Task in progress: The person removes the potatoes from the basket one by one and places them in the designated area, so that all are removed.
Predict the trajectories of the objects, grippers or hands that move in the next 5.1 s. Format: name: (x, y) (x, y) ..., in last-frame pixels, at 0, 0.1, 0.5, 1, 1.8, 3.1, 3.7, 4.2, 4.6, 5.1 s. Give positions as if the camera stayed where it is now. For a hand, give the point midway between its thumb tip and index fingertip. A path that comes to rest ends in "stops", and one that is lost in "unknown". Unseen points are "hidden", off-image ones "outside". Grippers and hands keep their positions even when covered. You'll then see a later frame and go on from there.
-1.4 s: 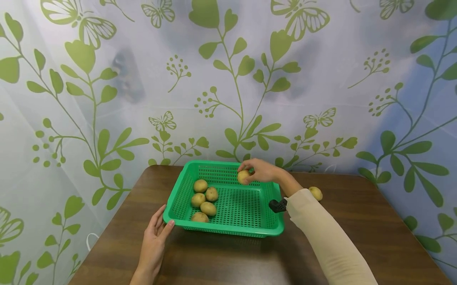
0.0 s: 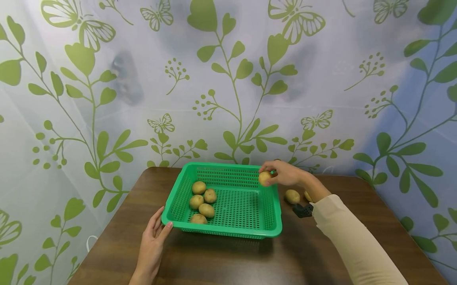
yellow-brown potato: (265, 178) (268, 178) (279, 180) (293, 184) (313, 184) (327, 199) stops
right hand: (265, 179) (268, 179) (279, 180) (293, 184) (314, 183) (331, 195) (331, 196) (332, 195) (334, 192) (330, 186)

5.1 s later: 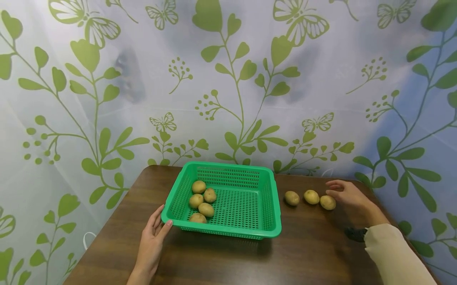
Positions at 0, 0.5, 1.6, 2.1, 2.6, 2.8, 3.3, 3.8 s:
right hand: (329, 189) (319, 187) (292, 181) (277, 180) (261, 177) (255, 178) (239, 180) (224, 179)

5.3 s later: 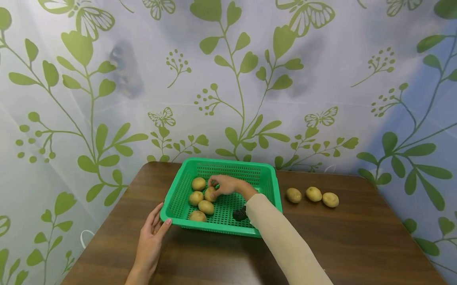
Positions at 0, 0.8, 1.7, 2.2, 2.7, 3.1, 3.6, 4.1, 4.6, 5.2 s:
yellow-brown potato: (210, 194) (212, 189) (218, 185) (228, 186) (239, 185) (255, 183) (272, 184) (286, 187) (293, 203) (296, 216)
right hand: (212, 193) (212, 191) (217, 186) (227, 187) (239, 187) (254, 184) (272, 184) (287, 187) (294, 202) (297, 214)

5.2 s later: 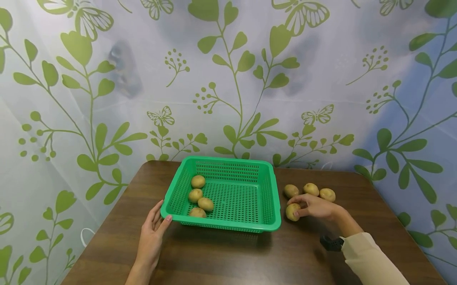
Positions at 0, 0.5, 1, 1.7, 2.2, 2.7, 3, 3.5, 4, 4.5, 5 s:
right hand: (294, 210) (294, 208) (297, 207) (295, 197) (288, 191) (277, 185) (272, 184) (257, 185) (241, 187) (227, 189) (215, 194)

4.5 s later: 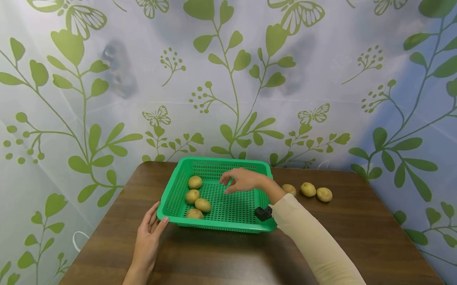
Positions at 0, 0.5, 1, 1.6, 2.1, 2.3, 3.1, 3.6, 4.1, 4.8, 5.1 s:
oval yellow potato: (203, 205) (203, 205) (203, 205) (203, 205) (207, 206) (209, 206) (211, 195) (209, 192) (214, 188) (231, 191) (237, 190)
right hand: (224, 189) (212, 194) (205, 197) (202, 203) (207, 207) (209, 209) (211, 200) (210, 195) (214, 192) (231, 195) (238, 194)

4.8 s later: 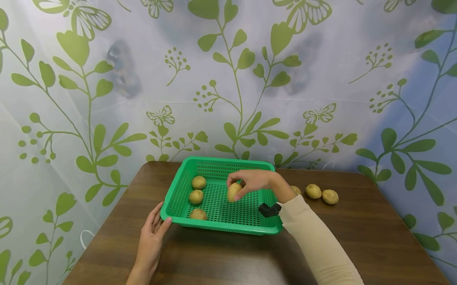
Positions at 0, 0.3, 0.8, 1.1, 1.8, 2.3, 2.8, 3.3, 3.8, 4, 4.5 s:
oval yellow potato: (234, 192) (241, 191) (250, 190) (256, 190) (272, 189) (283, 193) (298, 197) (310, 203) (319, 213) (320, 216) (315, 212)
right hand: (235, 196) (242, 195) (251, 194) (256, 194) (273, 192) (284, 196) (298, 200) (310, 206) (320, 215) (323, 218) (317, 215)

